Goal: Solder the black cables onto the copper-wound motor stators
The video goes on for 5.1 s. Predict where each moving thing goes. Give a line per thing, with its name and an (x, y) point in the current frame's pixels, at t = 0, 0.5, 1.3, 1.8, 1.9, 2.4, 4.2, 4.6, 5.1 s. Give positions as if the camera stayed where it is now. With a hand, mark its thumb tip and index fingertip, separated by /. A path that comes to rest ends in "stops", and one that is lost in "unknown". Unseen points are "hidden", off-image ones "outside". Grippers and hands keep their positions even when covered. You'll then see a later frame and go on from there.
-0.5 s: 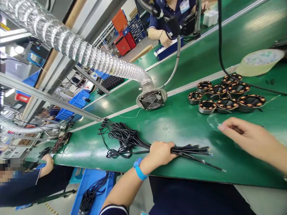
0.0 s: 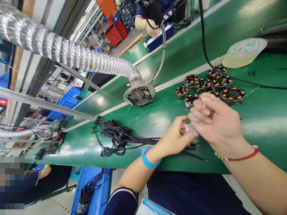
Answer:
bundle of black cables: (116, 134) (116, 134) (116, 145) (119, 144) (119, 144) (115, 143) (111, 137) stops
clear plastic wrap: (191, 128) (157, 119) (102, 94) stops
soldering iron: hidden hidden hidden hidden hidden hidden hidden (211, 110) (185, 116)
copper-wound motor stator: (192, 100) (192, 100) (192, 100) (192, 100) (192, 100) (192, 100) (192, 100) (192, 100) (173, 117)
single black cable: hidden hidden hidden hidden hidden hidden (151, 117) (159, 119) (144, 120)
single black cable: hidden hidden hidden hidden hidden hidden (158, 124) (165, 125) (169, 128)
left hand: (202, 137)/(190, 121) (160, 133)/(167, 119) (107, 136)/(109, 139) (105, 140)/(112, 137) (105, 139)/(111, 136) (109, 134)/(112, 134) (141, 121)/(140, 122) (154, 125)/(155, 122) (149, 111)/(151, 116)
right hand: (197, 101)/(208, 105) (164, 114)/(166, 114) (125, 137)/(124, 127) (150, 148)/(151, 148) (149, 147)/(150, 146) (137, 131)/(142, 129) unknown

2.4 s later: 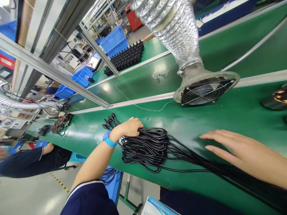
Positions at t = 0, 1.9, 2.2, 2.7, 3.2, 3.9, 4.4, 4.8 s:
bundle of black cables: (146, 146) (140, 138) stops
soldering iron: hidden hidden outside outside (260, 132) (263, 133) (262, 134) outside
copper-wound motor stator: outside outside outside (259, 133) (236, 129) (238, 130) (238, 130) (252, 125)
single black cable: hidden (253, 132) (259, 136) (234, 133) (234, 133) (234, 133) (234, 133) (239, 139)
single black cable: hidden (222, 138) (224, 140) (233, 146) stops
thin silver solder wire: (146, 109) (146, 109) (146, 109) (152, 108) (157, 112) (163, 106) (165, 107) (176, 104)
left hand: (138, 133)/(140, 133) (201, 128)/(200, 130) (218, 138)/(218, 133) (210, 115)/(213, 123) (223, 131)/(221, 134) (231, 127)/(225, 132) (225, 122)/(221, 127) (226, 142)/(225, 138)

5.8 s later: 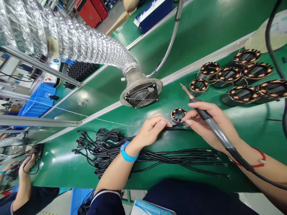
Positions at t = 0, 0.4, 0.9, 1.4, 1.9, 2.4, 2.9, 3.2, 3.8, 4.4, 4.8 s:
soldering iron: (211, 121) (208, 124) (203, 130) (214, 119) (199, 135) (197, 134) (197, 136) (197, 133) (193, 123) (188, 125) (188, 122)
single black cable: (170, 127) (173, 130) (167, 131) (158, 121) (156, 119) (157, 119) (156, 118) (157, 118) (156, 118) (157, 118) (157, 121)
thin silver solder wire: (114, 122) (114, 122) (114, 122) (113, 116) (114, 116) (117, 116) (117, 117) (117, 117) (116, 117) (114, 119) (116, 116)
left hand: (170, 121)/(171, 128) (176, 127)/(174, 136) (177, 130)/(173, 135) (163, 120)/(162, 125) (161, 117)/(161, 122) (161, 117)/(160, 122) (160, 115)/(161, 120) (161, 115)/(161, 120) (161, 115)/(161, 120) (161, 115)/(161, 117) (166, 118)/(165, 121)
right hand: (186, 119)/(188, 107) (183, 124)/(185, 109) (179, 126)/(181, 116) (190, 116)/(190, 101) (186, 129)/(179, 125) (186, 130)/(178, 125) (186, 130)/(178, 125) (186, 129)/(179, 121) (184, 124)/(179, 110) (172, 121)/(170, 107) (170, 118)/(169, 106)

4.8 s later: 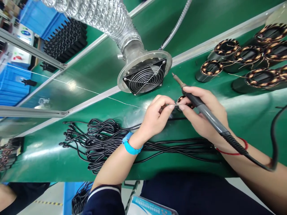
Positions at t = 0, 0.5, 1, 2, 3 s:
soldering iron: (203, 109) (232, 113) (236, 137) (225, 124) (202, 114)
single black cable: (170, 106) (169, 112) stops
thin silver solder wire: (114, 100) (111, 115) (116, 117) (117, 118) (116, 114)
left hand: (175, 104)/(173, 108) (172, 112)/(172, 115) (175, 112)/(171, 115) (175, 110)/(173, 114) (175, 109)/(176, 113)
right hand: (179, 105)/(180, 89) (201, 107)/(204, 89) (210, 129)/(207, 128) (200, 119)/(198, 104) (184, 111)/(182, 96)

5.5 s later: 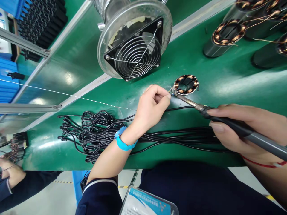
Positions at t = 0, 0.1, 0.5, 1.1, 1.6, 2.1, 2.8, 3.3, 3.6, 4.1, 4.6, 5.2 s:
soldering iron: hidden (240, 127) (242, 108) (203, 90) (198, 92) (196, 93) (247, 90) (230, 100) (223, 105) (269, 66) (239, 71) (191, 98)
copper-wound motor stator: (186, 85) (186, 85) (186, 85) (182, 85) (182, 94) (181, 94) (166, 90) (104, 89) (102, 86) stops
copper-wound motor stator: (226, 36) (226, 36) (226, 36) (226, 36) (226, 36) (226, 36) (226, 36) (226, 36) (226, 36) (226, 36) (189, 86) (171, 100)
single black cable: (166, 96) (166, 96) (165, 96) (165, 96) (163, 94) (163, 96) (150, 93) (118, 99) (119, 96) stops
thin silver solder wire: (105, 105) (105, 104) (106, 104) (98, 108) (90, 107) (90, 107) (90, 107) (90, 107) outside (59, 103) (55, 104) (61, 97)
left hand: (166, 98)/(167, 99) (166, 98)/(167, 99) (166, 97)/(167, 98) (170, 95)/(163, 90) (168, 90)/(161, 96) (169, 94)/(166, 98) (153, 86)/(156, 99) (86, 83)/(89, 85) (69, 84)/(79, 86) (133, 105)/(136, 105) (142, 106)/(141, 110) (159, 97)/(160, 97)

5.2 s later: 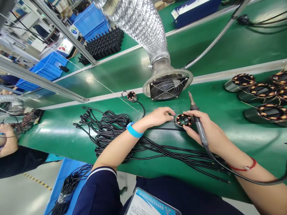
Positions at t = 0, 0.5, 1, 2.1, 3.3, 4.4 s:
soldering iron: (199, 124) (194, 125) (199, 124) (220, 121) (226, 128) (228, 128)
copper-wound motor stator: (184, 121) (182, 122) (187, 120) (190, 117) stops
single black cable: (170, 129) (170, 129) (170, 129) (187, 134) (193, 128) (172, 117)
thin silver solder wire: (117, 96) (123, 93) (123, 93) (123, 93) (123, 93) (128, 101)
left hand: (174, 117)/(175, 117) (182, 111)/(178, 116) (181, 120)/(176, 121) (182, 134)/(182, 134) (206, 122)/(188, 126) (175, 114)/(174, 115)
right hand: (185, 125)/(185, 112) (181, 126)/(181, 114) (185, 124)/(186, 111) (201, 118)/(203, 103) (200, 124)/(206, 112) (206, 124)/(209, 117)

